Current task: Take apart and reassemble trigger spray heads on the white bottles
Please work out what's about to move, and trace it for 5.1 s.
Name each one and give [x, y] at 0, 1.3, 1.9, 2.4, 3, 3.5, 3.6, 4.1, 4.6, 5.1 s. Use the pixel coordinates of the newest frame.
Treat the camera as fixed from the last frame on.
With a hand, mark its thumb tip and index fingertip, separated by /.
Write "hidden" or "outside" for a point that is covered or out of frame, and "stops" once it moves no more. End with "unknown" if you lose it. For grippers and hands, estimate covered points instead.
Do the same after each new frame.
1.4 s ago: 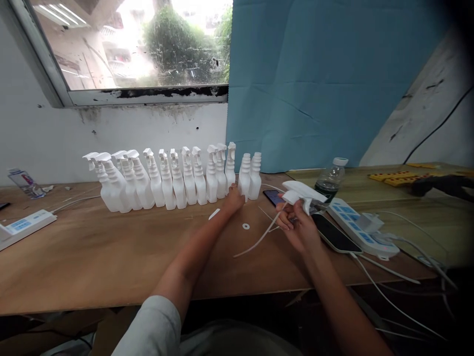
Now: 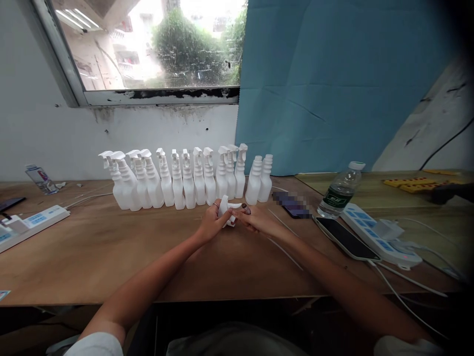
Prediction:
thin metal pick tool: [243, 211] [256, 203] [254, 214] [247, 242] [248, 224] [248, 237] [246, 244] [250, 225] [242, 232] [252, 222]
white trigger spray head: [227, 207] [212, 209] [219, 216] [222, 216] [217, 219] [221, 219] [222, 220] [218, 222] [215, 218] [212, 212]
thin white dip tube: [278, 245] [298, 234] stops
left hand: [233, 210]/[227, 211] [215, 204]/[215, 209] [221, 206]/[222, 220] [227, 212]/[223, 222] [220, 211]/[217, 221] [224, 214]/[222, 221] [226, 215]/[223, 221] [224, 214]/[220, 222] [220, 210]/[218, 221] [215, 206]/[215, 211]
right hand: [229, 213]/[240, 223] [247, 194]/[248, 208] [248, 207]/[240, 212] [238, 236]/[241, 241] [239, 221]/[233, 229] [238, 233]/[241, 239] [235, 235]/[241, 241] [243, 222]/[239, 232] [234, 234]/[220, 223] [246, 221]/[233, 212]

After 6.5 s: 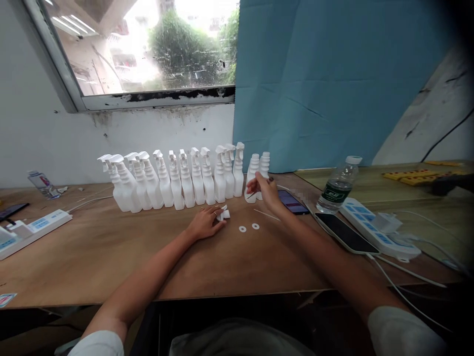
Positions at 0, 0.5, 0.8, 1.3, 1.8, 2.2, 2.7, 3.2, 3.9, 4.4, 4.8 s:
thin metal pick tool: [260, 188] [241, 142] [241, 142] [253, 142] [259, 157] [248, 178] hidden hidden hidden hidden [345, 143]
white trigger spray head: [216, 218] [217, 223] [213, 227] hidden hidden hidden hidden hidden hidden [211, 231] [211, 231]
white trigger spray head: [240, 148] [239, 148] [242, 147] [244, 154] [233, 151] [239, 153] [243, 153] [239, 151] [253, 144] [349, 100] [440, 77]
white plastic bottle: [238, 178] [237, 178] [239, 178] [230, 202] [224, 199] [226, 201] [226, 200] [226, 198] [232, 195] [250, 180] [245, 185]
thin white dip tube: hidden hidden hidden hidden hidden hidden hidden hidden hidden [278, 140] [309, 153]
left hand: [225, 222]/[226, 210] [228, 221]/[229, 220] [224, 216]/[224, 219] [229, 226]/[222, 197] [232, 223]/[218, 194] [234, 224]/[221, 195] [230, 225]/[219, 195] [232, 224]/[218, 193] [236, 221]/[222, 190] [249, 208]/[242, 176] [252, 202]/[239, 177]
right hand: [255, 170]/[248, 186] [235, 145]/[243, 148] [242, 145]/[245, 149] [249, 144]/[261, 151] [244, 145]/[247, 151] [225, 163]/[238, 161] [234, 166]/[238, 166] [233, 169]/[233, 166] [243, 158]/[238, 156] [326, 117]/[306, 108] [425, 94]/[375, 87]

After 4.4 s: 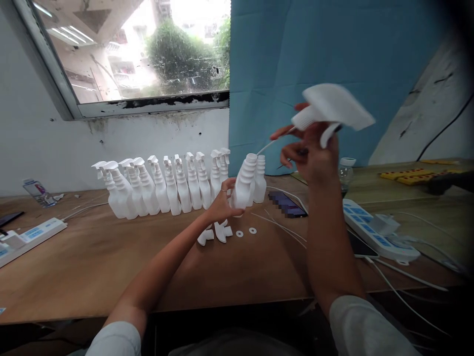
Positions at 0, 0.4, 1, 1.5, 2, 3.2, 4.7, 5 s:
thin metal pick tool: hidden [334, 147] [338, 151] [328, 156] hidden hidden [234, 226] [240, 222]
white trigger spray head: [332, 107] [417, 84] [404, 88] [368, 98] [277, 170] [210, 210] [207, 216] [208, 217]
thin white dip tube: [268, 145] [299, 158] [299, 155] [296, 167] [312, 229] [263, 226] [288, 241] [288, 241]
left hand: [244, 213]/[237, 181] [249, 206]/[235, 181] [245, 203]/[237, 195] [243, 201]/[235, 200] [223, 214]/[223, 216] [216, 208]/[216, 207] [209, 208]/[208, 213] [212, 211]/[208, 214]
right hand: [313, 123]/[294, 114] [407, 100]/[360, 93] [389, 102]/[350, 97] [344, 102]/[337, 109] [274, 174]/[278, 180] [223, 215]/[215, 206] [226, 222]/[221, 224] [229, 215]/[225, 223]

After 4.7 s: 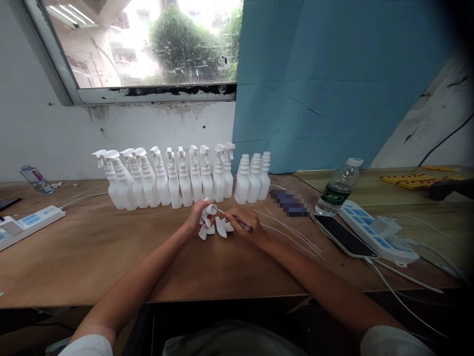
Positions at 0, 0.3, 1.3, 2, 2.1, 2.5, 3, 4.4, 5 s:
thin metal pick tool: [237, 222] [243, 217] [233, 227] [246, 210] [251, 208] [256, 204] [257, 217] [237, 145] [249, 141]
white trigger spray head: [210, 211] [210, 211] [206, 210] [201, 203] [199, 204] [197, 213] [194, 226] [196, 231] [196, 231]
white trigger spray head: [230, 149] [230, 149] [230, 149] [230, 149] [230, 149] [230, 149] [230, 149] [230, 149] [243, 147]
white plastic bottle: [228, 179] [228, 179] [228, 179] [228, 179] [228, 179] [228, 179] [228, 179] [227, 179] [232, 198]
small white ring gasket: hidden hidden hidden [228, 210] [236, 215] [239, 222] stops
left hand: [212, 202]/[210, 208] [215, 205]/[210, 208] [209, 201]/[209, 210] [206, 196]/[202, 200] [205, 199]/[201, 202] [201, 207]/[197, 213] [197, 209]/[193, 216] [204, 215]/[195, 221] [210, 201]/[206, 206]
right hand: [229, 217]/[224, 219] [233, 210]/[228, 218] [224, 224]/[215, 221] [240, 203]/[230, 208] [245, 197]/[236, 209] [248, 192]/[248, 213] [247, 197]/[252, 211] [233, 150]/[235, 151] [245, 142]/[252, 146]

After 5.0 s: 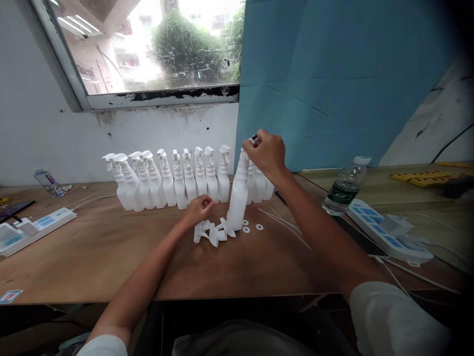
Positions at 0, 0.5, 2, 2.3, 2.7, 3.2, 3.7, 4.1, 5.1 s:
thin metal pick tool: [254, 141] [254, 154] hidden hidden hidden [391, 144] [381, 146] [359, 148] [338, 167]
white trigger spray head: [248, 147] [235, 152] [241, 150] [294, 118] [374, 105] outside outside outside [364, 107]
white plastic bottle: [238, 198] [229, 198] [228, 203] [222, 213] [232, 185] [241, 186] [240, 183] stops
thin white dip tube: hidden hidden hidden [264, 147] [298, 137] [332, 127] [326, 136] [325, 142] [330, 201]
left hand: [216, 201]/[212, 206] [237, 215]/[222, 188] [229, 219]/[224, 188] [203, 203]/[232, 215] [236, 191]/[225, 173] [250, 195]/[236, 178] unknown
right hand: [250, 142]/[256, 146] [240, 144]/[243, 152] [227, 165]/[233, 163] [277, 133]/[256, 131] unknown

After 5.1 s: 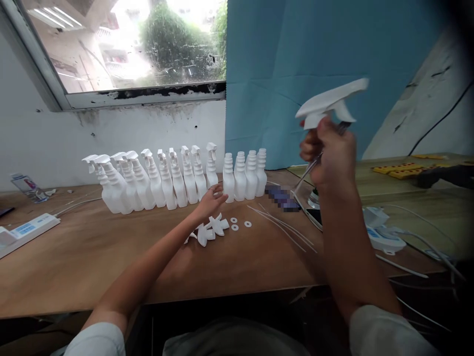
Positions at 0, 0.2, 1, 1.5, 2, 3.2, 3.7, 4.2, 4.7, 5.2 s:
thin metal pick tool: [314, 164] [290, 175] [228, 202] [252, 192] [246, 198] [232, 210] [225, 213] [221, 225] [248, 207] [238, 210]
white trigger spray head: [330, 104] [263, 155] [212, 201] [191, 196] [196, 204] [201, 207] [196, 207] [196, 205] [189, 203] [189, 215]
thin white dip tube: [307, 198] [285, 212] [252, 235] [270, 216] hidden [274, 223] stops
left hand: [229, 196]/[224, 187] [218, 203]/[218, 199] [212, 207]/[209, 198] [191, 193]/[195, 195] [200, 198]/[200, 205] [206, 205]/[201, 209] [199, 201]/[198, 208] [201, 197]/[201, 207] [193, 201]/[189, 204] [192, 212]/[189, 210]
right hand: [325, 112]/[306, 127] [261, 161]/[267, 173] [211, 205]/[214, 208] [244, 191]/[246, 197] [250, 179]/[242, 196] [225, 209]/[222, 215] [221, 212]/[214, 214] [215, 226]/[204, 220] [241, 201]/[233, 208] [229, 208]/[224, 210]

